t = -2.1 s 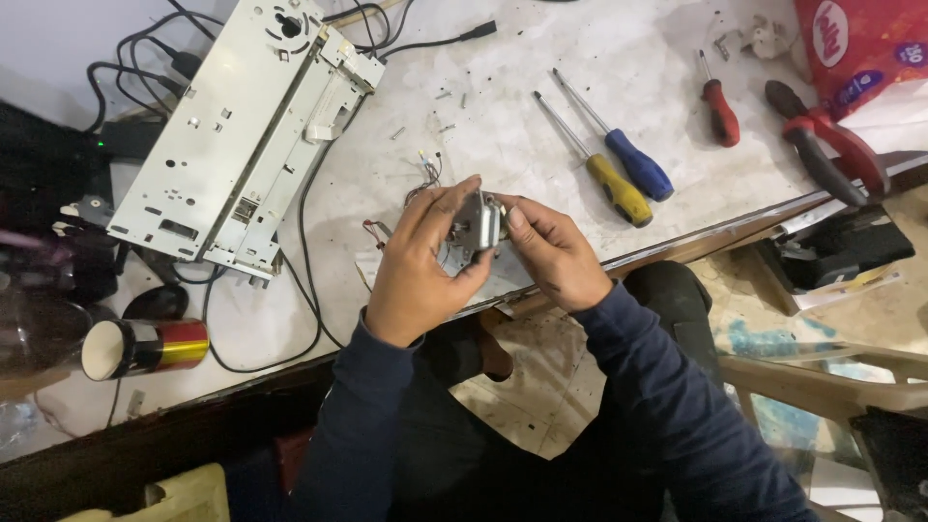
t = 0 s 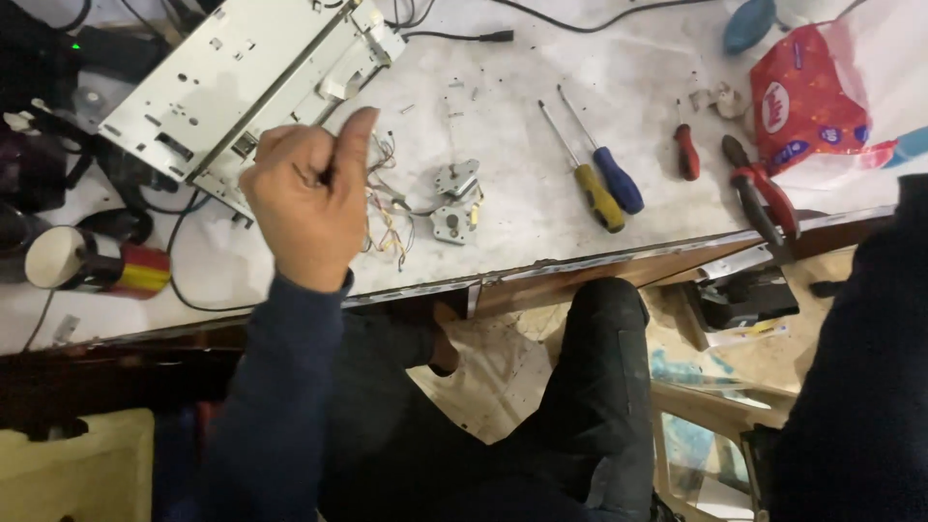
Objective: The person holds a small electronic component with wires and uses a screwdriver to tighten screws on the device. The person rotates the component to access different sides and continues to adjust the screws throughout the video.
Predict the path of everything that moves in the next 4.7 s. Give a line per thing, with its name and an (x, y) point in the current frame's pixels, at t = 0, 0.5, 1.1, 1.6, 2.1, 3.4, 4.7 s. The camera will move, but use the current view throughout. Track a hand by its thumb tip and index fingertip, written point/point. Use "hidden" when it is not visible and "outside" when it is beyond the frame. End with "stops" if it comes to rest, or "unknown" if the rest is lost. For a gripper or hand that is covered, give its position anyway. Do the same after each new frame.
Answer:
small metal motor assembly with wires: (455, 199) (455, 199) (455, 199) (457, 180) (462, 185) (473, 193) (466, 191)
crumpled white tissue: hidden (505, 246) (488, 188) (477, 151) (495, 187) (545, 75) (545, 75)
left hand: (368, 124)/(352, 183) (497, 234)/(516, 242) (467, 222)/(462, 219) (470, 197)/(441, 173) (475, 200)/(450, 169) (466, 183)/(458, 181) (464, 179)/(455, 185)

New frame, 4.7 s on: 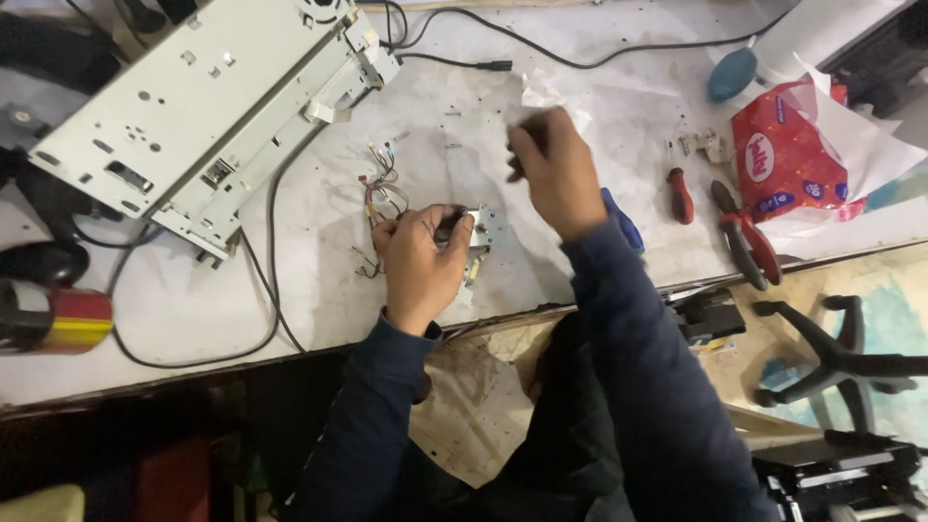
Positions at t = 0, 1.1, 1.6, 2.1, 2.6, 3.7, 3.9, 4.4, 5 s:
yellow-handled screwdriver: (612, 244) (612, 244) (593, 219) (646, 246) (625, 278) (616, 279) (615, 278) (615, 275) (619, 283)
left hand: (474, 220)/(462, 224) (474, 220)/(465, 227) (474, 223)/(466, 225) (475, 224)/(464, 225) (476, 224)/(463, 225) (478, 226)/(464, 229) (479, 226)/(464, 228) (479, 226)/(464, 229) (493, 245)/(472, 226)
right hand: (512, 134)/(516, 133) (512, 212)/(516, 200) (584, 250)/(614, 234) (658, 262)/(681, 238) (659, 297)/(679, 291) (635, 288)/(658, 276) (636, 286)/(658, 277) (637, 285)/(658, 276) (637, 301)/(668, 281)

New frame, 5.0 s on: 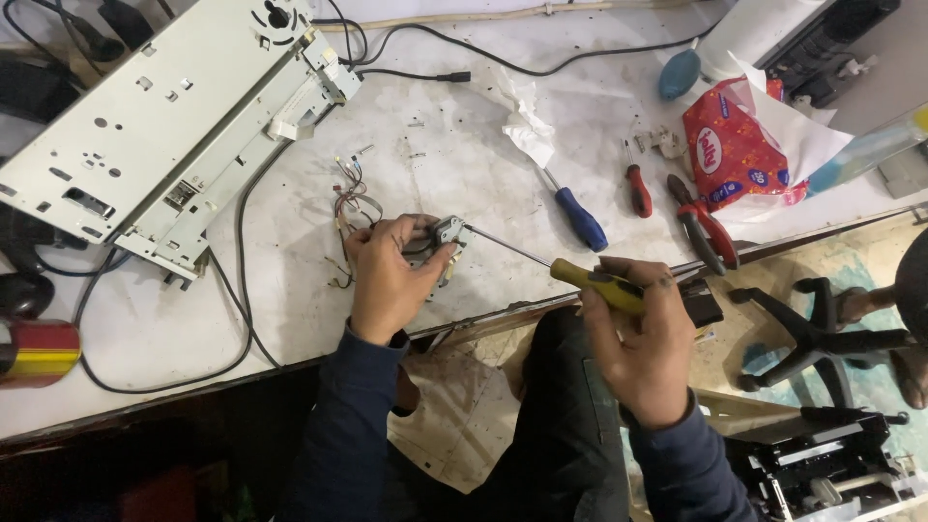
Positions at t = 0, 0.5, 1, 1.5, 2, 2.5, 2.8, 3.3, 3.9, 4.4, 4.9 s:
yellow-handled screwdriver: (567, 271) (571, 293) (539, 320) (538, 320) (532, 324) (531, 320) (534, 320) (532, 324) (535, 321) (532, 314) (523, 303)
left hand: (455, 247)/(434, 230) (457, 255)/(444, 240) stops
right hand: (591, 288)/(617, 267) (591, 319)/(608, 298) (554, 336)/(555, 342) (549, 328)/(553, 349) (537, 336)/(533, 340) (539, 334)/(538, 315) (543, 330)/(536, 337) (535, 339)/(538, 326) (531, 337)/(539, 316) (539, 333)/(538, 307) (535, 338)/(528, 304)

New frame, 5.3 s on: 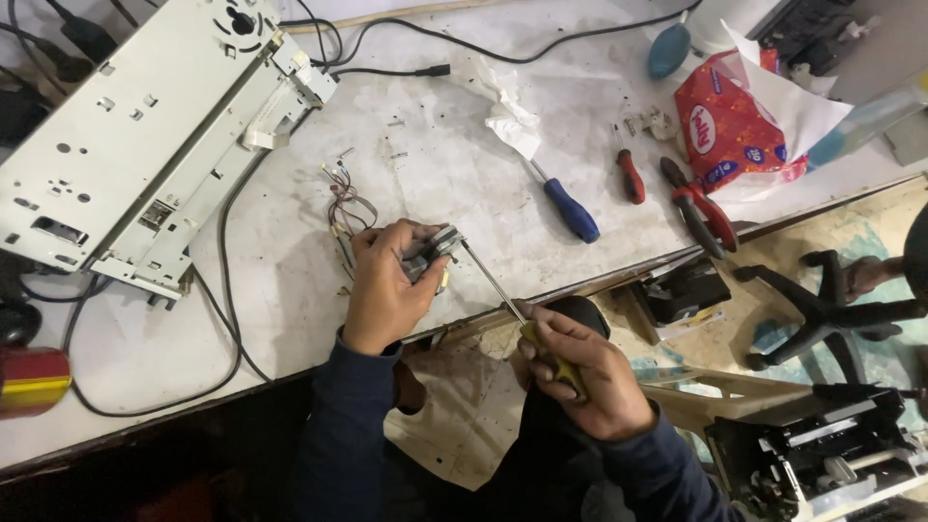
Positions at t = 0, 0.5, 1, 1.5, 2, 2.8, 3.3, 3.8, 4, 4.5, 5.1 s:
small metal motor assembly with wires: (441, 244) (430, 228) (420, 226) (422, 226) (422, 225) (426, 222) (425, 232) stops
yellow-handled screwdriver: (526, 328) (493, 188) (437, 133) (492, 221) (480, 219) (522, 271) (470, 232) (530, 263) (547, 303) (536, 301) (529, 305)
left hand: (447, 261)/(433, 243) (425, 232)/(412, 221) (421, 223)/(406, 214) (411, 220)/(403, 215) (418, 226)/(406, 218) (406, 221)/(398, 216) (411, 220)/(414, 212) (410, 222)/(403, 207) (415, 226)/(408, 208) (419, 226)/(410, 212) (425, 235)/(414, 214)
right hand: (540, 329)/(525, 322) (454, 204)/(484, 202) (417, 155)/(432, 150) (452, 235)/(461, 220) (441, 238)/(450, 224) (487, 281)/(505, 265) (446, 237)/(464, 240) (523, 285)/(538, 256) (556, 318)/(557, 293) (541, 308)/(544, 293) (535, 317)/(545, 293)

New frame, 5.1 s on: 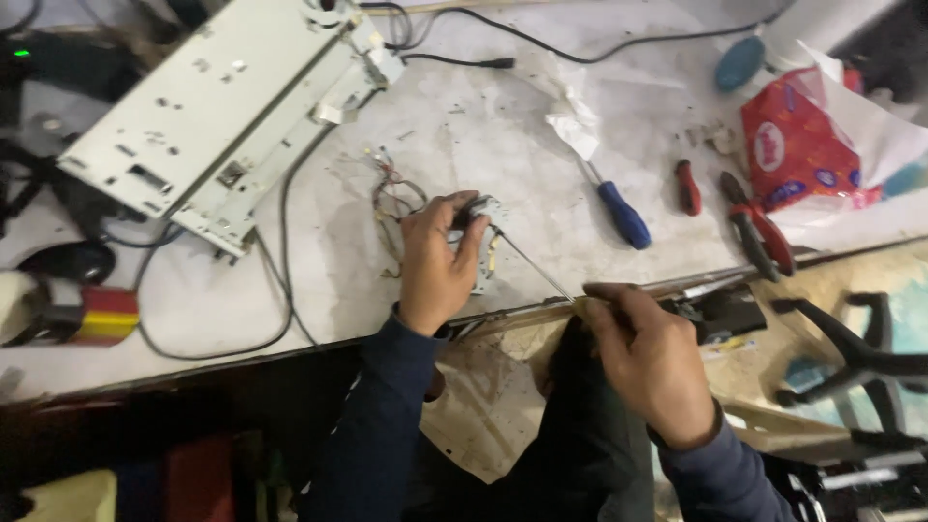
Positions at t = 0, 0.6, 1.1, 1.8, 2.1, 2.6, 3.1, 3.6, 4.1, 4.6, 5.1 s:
yellow-handled screwdriver: (577, 303) (586, 304) (583, 307) (574, 307) (577, 306) (582, 305) (578, 311) (573, 310) (575, 311) (569, 312) (558, 294)
left hand: (483, 222)/(473, 201) (485, 227)/(478, 208) (489, 231)/(479, 206) (486, 224)/(484, 207) (489, 221)/(485, 223) (492, 221)/(485, 221) (489, 222)/(484, 208) (488, 223)/(481, 205) (490, 225)/(480, 204) stops
right hand: (582, 315)/(594, 293) (589, 320)/(611, 307) (595, 317)/(616, 331) (577, 321)/(594, 316) (581, 318)/(596, 323) (584, 320)/(591, 317) (581, 315)/(584, 314) (581, 319)/(568, 320) (579, 320)/(575, 308) (567, 324)/(584, 309) (562, 321)/(562, 300)

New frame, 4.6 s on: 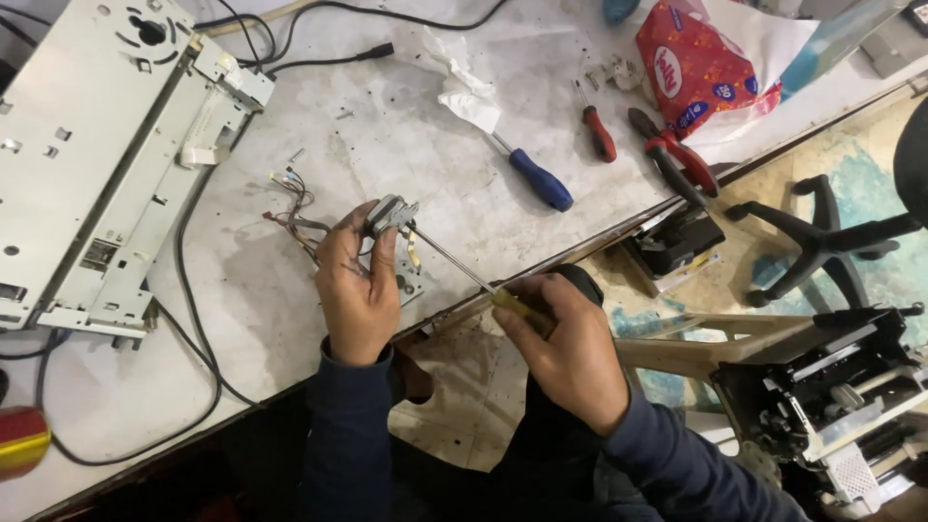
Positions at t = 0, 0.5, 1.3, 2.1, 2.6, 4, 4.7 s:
small metal motor assembly with wires: (392, 219) (389, 216) (388, 225) (360, 223) (363, 227) (386, 229) (377, 232)
yellow-handled screwdriver: (500, 297) (478, 287) (500, 303) (357, 84) (413, 181) (426, 230) (415, 232)
left hand: (386, 233)/(373, 210) (386, 232)/(372, 210) (382, 232)/(368, 212) (344, 219)/(333, 213) (343, 217)/(340, 200) (388, 237)/(366, 213) (385, 240)/(375, 213)
right hand: (499, 312)/(516, 289) (489, 312)/(483, 292) (506, 294)/(481, 294) (341, 109)/(359, 99) (380, 190)/(398, 202) (405, 235)/(419, 235) (395, 238)/(414, 234)

